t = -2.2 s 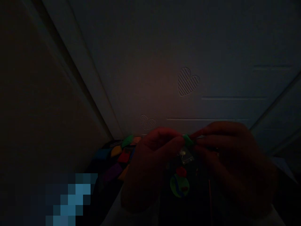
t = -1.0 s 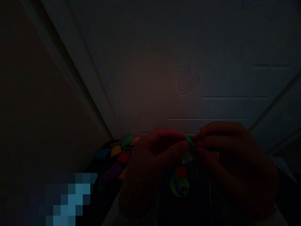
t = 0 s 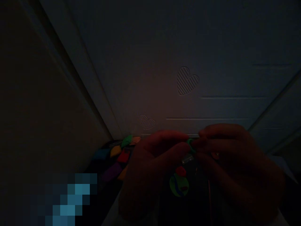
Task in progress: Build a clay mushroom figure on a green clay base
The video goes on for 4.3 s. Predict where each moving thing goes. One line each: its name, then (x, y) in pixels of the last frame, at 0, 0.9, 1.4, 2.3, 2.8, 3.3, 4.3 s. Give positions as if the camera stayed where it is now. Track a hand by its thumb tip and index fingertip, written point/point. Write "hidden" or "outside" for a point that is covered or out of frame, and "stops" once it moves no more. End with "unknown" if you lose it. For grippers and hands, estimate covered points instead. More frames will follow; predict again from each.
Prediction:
green and brown clay piece: (192, 145) (192, 144) (190, 143) (191, 142) (192, 142) (192, 142) (170, 124)
left hand: (185, 146)/(187, 140) (190, 150)/(187, 140) (186, 147)/(181, 136) (185, 146)/(179, 133) (189, 149)/(181, 135) (186, 146)/(182, 135) (164, 126)/(166, 118)
right hand: (198, 155)/(200, 150) (196, 154)/(197, 148) (204, 156)/(206, 152) (201, 156)/(205, 151) (201, 155)/(207, 148) (201, 154)/(203, 147) (271, 168)/(260, 159)

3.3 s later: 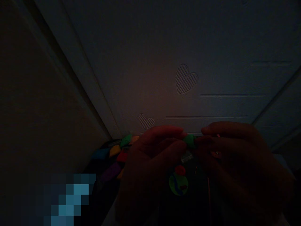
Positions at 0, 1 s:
green and brown clay piece: (191, 141) (168, 123)
left hand: (185, 144)/(180, 133) (162, 124)/(164, 116)
right hand: (199, 153)/(202, 146) (271, 166)/(259, 157)

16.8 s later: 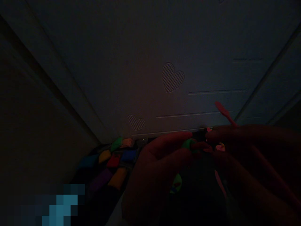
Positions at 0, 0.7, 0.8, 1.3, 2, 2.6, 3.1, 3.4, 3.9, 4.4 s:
green and brown clay piece: (191, 146) (192, 146) (192, 147) (191, 146) (191, 144) (190, 138) (188, 146) (189, 149) stops
thin pink sculpting tool: (258, 154) (259, 159) (259, 158) (253, 158) (251, 159) (236, 154) (237, 155) (237, 155) (240, 157) (241, 158)
left hand: (194, 147)/(194, 135) (194, 153)/(195, 138) (194, 153)/(195, 138) (193, 151)/(194, 138) (188, 153)/(187, 139) (178, 144)/(178, 132) (183, 159)/(185, 141) (186, 159)/(188, 144) (185, 162)/(186, 146) (187, 162)/(186, 146)
right hand: (214, 160)/(213, 138) (219, 157)/(216, 141) (214, 164)/(208, 143) (219, 149)/(221, 137) (208, 152)/(218, 135) (202, 140)/(205, 135) (199, 142)/(203, 140) (201, 141)/(204, 138) (200, 146)/(204, 141) (200, 144)/(205, 142)

